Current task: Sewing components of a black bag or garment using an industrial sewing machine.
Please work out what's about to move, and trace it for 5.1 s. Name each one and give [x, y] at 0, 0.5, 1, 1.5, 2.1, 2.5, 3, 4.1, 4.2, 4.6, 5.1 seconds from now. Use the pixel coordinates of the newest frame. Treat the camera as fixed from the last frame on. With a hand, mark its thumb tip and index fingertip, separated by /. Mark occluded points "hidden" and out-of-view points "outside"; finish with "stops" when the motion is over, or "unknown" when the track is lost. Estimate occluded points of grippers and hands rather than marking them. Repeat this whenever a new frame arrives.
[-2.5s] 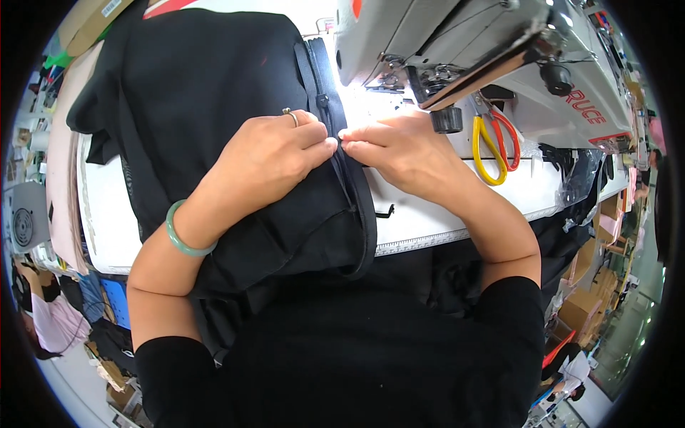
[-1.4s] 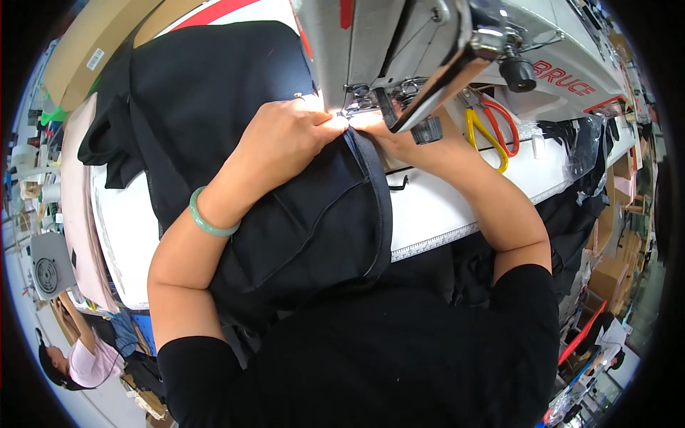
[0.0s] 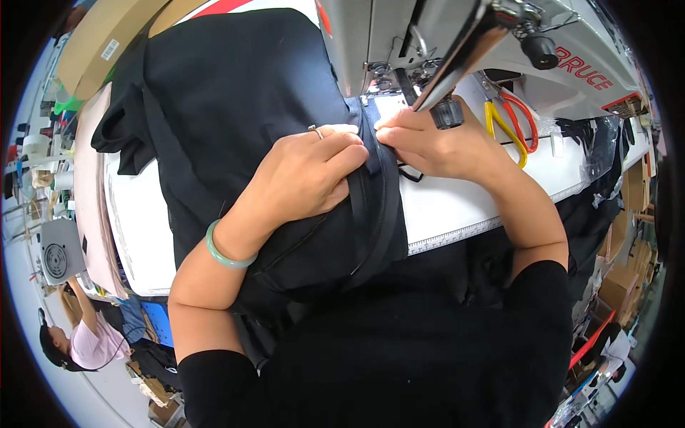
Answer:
black garment: [246, 134] [246, 131] [247, 117] [256, 138] [247, 158] [254, 162] [259, 174] [263, 182] stops
black zipper tape: [387, 182] [391, 175] [402, 163] [417, 153] [409, 182] [418, 183] [430, 155] [427, 155] [426, 149] [443, 115] [445, 134]
left hand: [338, 166]/[353, 155] [352, 160]/[369, 128] [352, 125]/[366, 114] [354, 216]/[346, 188] [361, 163]/[359, 158] [371, 178]/[358, 173] [370, 179]/[372, 148] [371, 186]/[367, 182] [370, 185]/[365, 183] [365, 181]/[364, 176] [366, 180]/[366, 174]
right hand: [403, 141]/[387, 135] [407, 148]/[389, 140] [403, 130]/[385, 120] [394, 120]/[395, 116] [403, 139]/[369, 132] [405, 155]/[377, 141] [411, 134]/[390, 123] [397, 129]/[394, 118] [391, 132]/[394, 120] [375, 118]/[386, 112] [384, 126]/[385, 118]

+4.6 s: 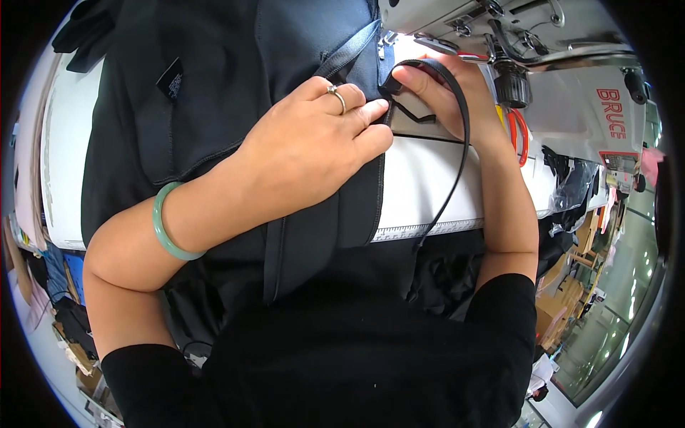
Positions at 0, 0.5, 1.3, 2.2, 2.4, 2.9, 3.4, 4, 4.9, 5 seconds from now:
black garment: [225, 123] [232, 118] [228, 96] [231, 95] [232, 106] [230, 110] [234, 103] [224, 107] [233, 95] [235, 93]
black zipper tape: [460, 102] [456, 121] [386, 159] [466, 115] [470, 124] [466, 138] [459, 144] [456, 150] [460, 147] [450, 148]
left hand: [353, 144]/[357, 138] [358, 143]/[360, 135] [357, 120]/[367, 103] [346, 105]/[369, 92] [350, 112]/[362, 104] [336, 111]/[369, 98] [347, 108]/[380, 87] [364, 128]/[379, 101] [358, 125]/[372, 99] [360, 126]/[372, 102]
right hand: [389, 79]/[396, 78] [393, 91]/[396, 83] [403, 129]/[398, 119] [393, 52]/[407, 78] [398, 47]/[387, 61] [392, 42]/[388, 52] [390, 41]/[384, 51] [394, 39]/[386, 46] [396, 58]/[394, 65] [401, 92]/[399, 78]

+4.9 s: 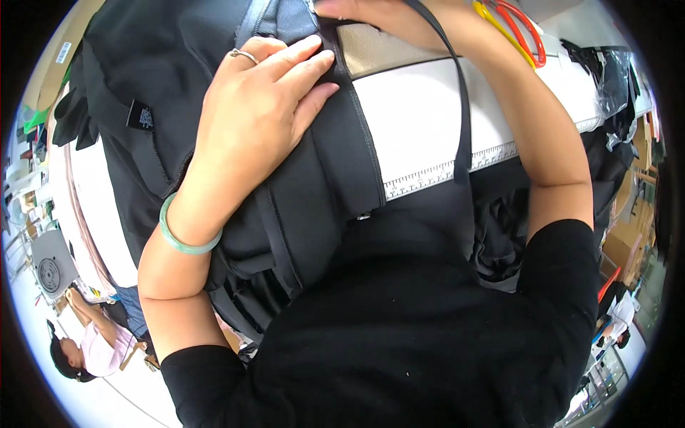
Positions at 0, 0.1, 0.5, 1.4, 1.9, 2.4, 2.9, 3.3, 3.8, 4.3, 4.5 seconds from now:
black garment: [193, 118] [195, 115] [198, 121] [246, 152] [249, 146] [193, 99] [198, 100] [224, 138] [196, 113] stops
black zipper tape: [458, 66] [442, 71] [379, 103] [374, 90] [376, 86] [390, 64] [370, 95] [390, 61] [380, 61] [360, 104] [361, 103]
left hand: [326, 87]/[326, 55] [329, 87]/[327, 58] [333, 98]/[334, 38] [310, 55]/[307, 41] [303, 46]/[298, 35] [318, 100]/[317, 65] [329, 94]/[329, 71] [312, 43]/[306, 36] [320, 123]/[321, 83] [325, 119]/[334, 76] [318, 112]/[331, 75]
right hand: [333, 5]/[343, 12] [353, 34]/[350, 22] [381, 55]/[359, 46] [369, 53]/[342, 40] [362, 42]/[341, 30] [393, 39]/[365, 29] [385, 76]/[365, 69] [370, 35]/[349, 30] [398, 47]/[361, 40] [391, 95]/[365, 87] [387, 97]/[365, 89]

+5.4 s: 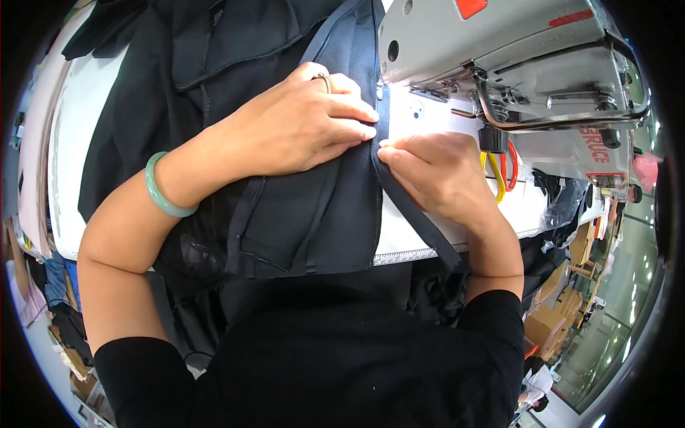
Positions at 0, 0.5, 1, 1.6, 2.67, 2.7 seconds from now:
black garment: [230, 96] [236, 64] [230, 105] [240, 103] [172, 61] [171, 63]
black zipper tape: [387, 180] [382, 160] [381, 166] [384, 145] [292, 140] [295, 145]
left hand: [341, 143]/[365, 134] [346, 149]/[339, 134] [345, 192]/[332, 184] [361, 79]/[361, 56] [232, 79]/[223, 46] [239, 86]/[230, 50]
right hand: [395, 169]/[389, 158] [397, 149]/[382, 135] [401, 178]/[393, 175] [437, 183]/[427, 180] [582, 208]/[583, 201] [568, 209]/[572, 201]

